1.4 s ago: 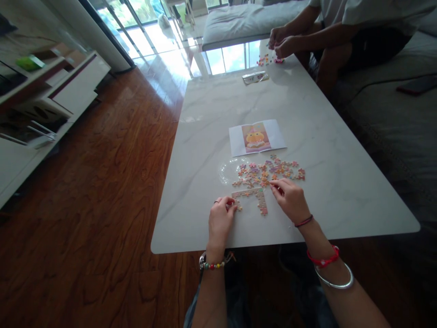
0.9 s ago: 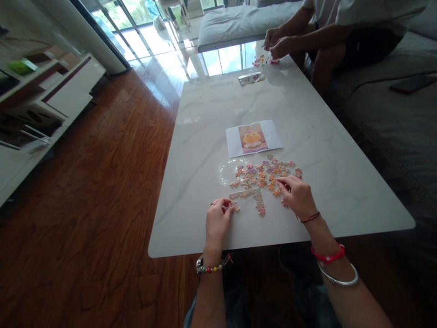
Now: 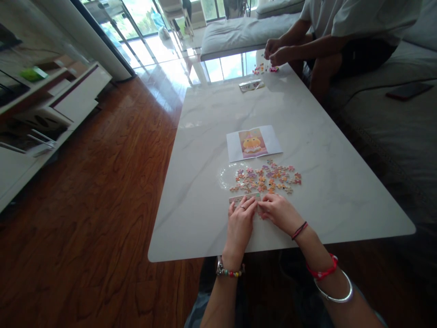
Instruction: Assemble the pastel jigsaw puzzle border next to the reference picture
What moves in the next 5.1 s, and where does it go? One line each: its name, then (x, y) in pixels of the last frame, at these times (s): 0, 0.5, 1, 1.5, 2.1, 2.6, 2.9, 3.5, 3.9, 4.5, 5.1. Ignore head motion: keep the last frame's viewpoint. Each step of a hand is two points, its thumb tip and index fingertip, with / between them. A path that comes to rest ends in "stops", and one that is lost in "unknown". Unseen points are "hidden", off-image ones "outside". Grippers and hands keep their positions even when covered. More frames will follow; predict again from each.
left hand: (254, 212)/(261, 202) (255, 209)/(260, 205) (248, 197)/(253, 189) (246, 183)/(239, 167) (244, 185)/(239, 170) (249, 207)/(252, 197) (250, 206)/(253, 197) (251, 204)/(256, 196) (250, 203)/(255, 195) (241, 197)/(246, 188) (236, 193)/(241, 185)
right hand: (264, 214)/(261, 212) (263, 214)/(260, 212) (275, 184)/(266, 182) (288, 170)/(284, 163) (284, 171)/(279, 166) (296, 190)/(299, 196) (301, 190)/(299, 192) (295, 184)/(292, 178) (295, 186)/(292, 185) (292, 174)/(289, 169) (286, 169)/(284, 168)

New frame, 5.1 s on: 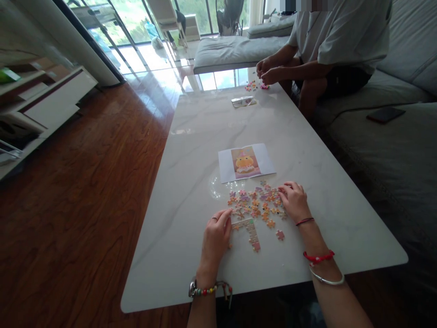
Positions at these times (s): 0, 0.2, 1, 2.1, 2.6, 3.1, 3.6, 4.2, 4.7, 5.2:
pink puzzle piece: hidden hidden hidden hidden (292, 201) (292, 201) (292, 201) (292, 200) (272, 205) (227, 235)
left hand: (229, 221)/(234, 211) (229, 220)/(235, 211) (220, 218)/(221, 210) (218, 223)/(219, 215) (217, 225)/(218, 218) (208, 232)/(210, 224) (211, 229)/(212, 222) (224, 224)/(226, 217) (220, 226)/(221, 218) (222, 246)/(223, 242)
right hand: (281, 192)/(278, 190) (271, 193)/(268, 190) (264, 195)/(262, 193) (280, 193)/(277, 192) (261, 199)/(258, 194) (253, 197)/(253, 192) (295, 195)/(292, 192) (295, 199)/(294, 199) (273, 205)/(274, 203) (229, 235)/(232, 234)

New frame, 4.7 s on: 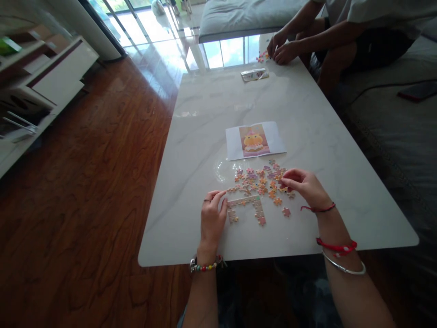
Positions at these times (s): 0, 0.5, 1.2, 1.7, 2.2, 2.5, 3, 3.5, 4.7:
pink puzzle piece: (281, 181) (233, 207) (236, 204) (256, 200) (262, 196) (264, 193) (315, 177) hidden (312, 181)
left hand: (226, 200)/(227, 193) (228, 218)/(228, 215) (235, 222)/(233, 219) (236, 221)/(231, 225) (226, 214)/(223, 215) (231, 223)/(231, 217) (232, 224)/(232, 218) (229, 216)/(230, 218) (232, 213)/(235, 211)
right hand: (281, 182)/(282, 180) (235, 208)/(238, 208) (238, 203)/(241, 205) (258, 201)/(259, 202) (264, 196)/(264, 198) (266, 194)/(267, 195) (318, 176)/(320, 178) (286, 176)/(282, 174) (241, 218)/(242, 221)

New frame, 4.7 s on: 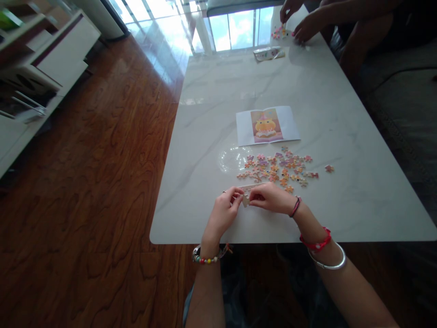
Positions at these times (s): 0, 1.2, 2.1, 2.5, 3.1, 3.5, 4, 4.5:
left hand: (242, 198)/(245, 196) (239, 196)/(242, 192) (244, 200)/(234, 198) (241, 200)/(240, 202) (248, 187)/(238, 170) (260, 179)/(242, 154) (256, 175)/(243, 154) (255, 176)/(245, 155)
right hand: (251, 203)/(252, 206) (284, 171)/(283, 172) (329, 156)/(325, 158) (312, 162)/(305, 158) (317, 154)/(311, 150) (322, 154)/(317, 147) (313, 158)/(312, 145) (311, 160)/(311, 146)

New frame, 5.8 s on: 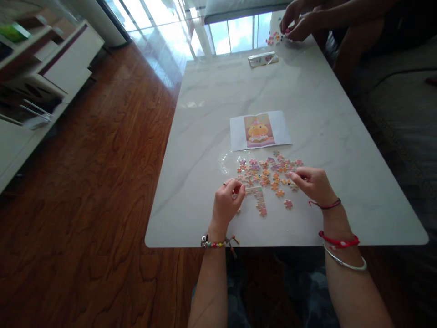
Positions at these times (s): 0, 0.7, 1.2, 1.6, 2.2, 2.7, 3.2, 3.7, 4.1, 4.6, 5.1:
short section of joined puzzle pieces: (238, 210) (238, 210) (238, 210) (238, 210) (238, 210) (235, 207) (234, 210) (229, 211) stops
left hand: (243, 188)/(242, 192) (244, 184)/(234, 164) (241, 182)/(226, 161) (233, 187)/(233, 188) (230, 206)/(235, 197) (230, 208)/(238, 202) (230, 212)/(237, 206) (221, 207)/(230, 200) (220, 204)/(229, 196) (226, 206)/(228, 200) (224, 207)/(226, 204)
right hand: (291, 175)/(305, 186) (298, 167)/(305, 146) (298, 168)/(310, 145) (286, 177)/(288, 177) (249, 203)/(249, 200) (237, 212)/(240, 208) (238, 214)/(240, 214) (232, 217)/(234, 216) (233, 218)/(234, 217) (233, 215)/(233, 216) (229, 214)/(226, 217)

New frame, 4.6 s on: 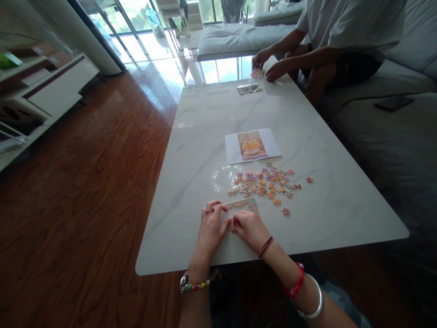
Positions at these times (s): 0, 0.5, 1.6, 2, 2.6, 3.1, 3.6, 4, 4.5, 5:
left hand: (227, 218)/(228, 211) (225, 219)/(227, 217) (239, 199)/(232, 182) (251, 193)/(241, 173) unknown
right hand: (234, 228)/(235, 228) (230, 226)/(228, 229) (300, 174)/(296, 174) (304, 166)/(300, 164) (303, 162)/(299, 159) (293, 161)/(289, 159) (289, 160)/(284, 159) (285, 164)/(282, 164) (291, 162)/(286, 162) (299, 161)/(295, 160)

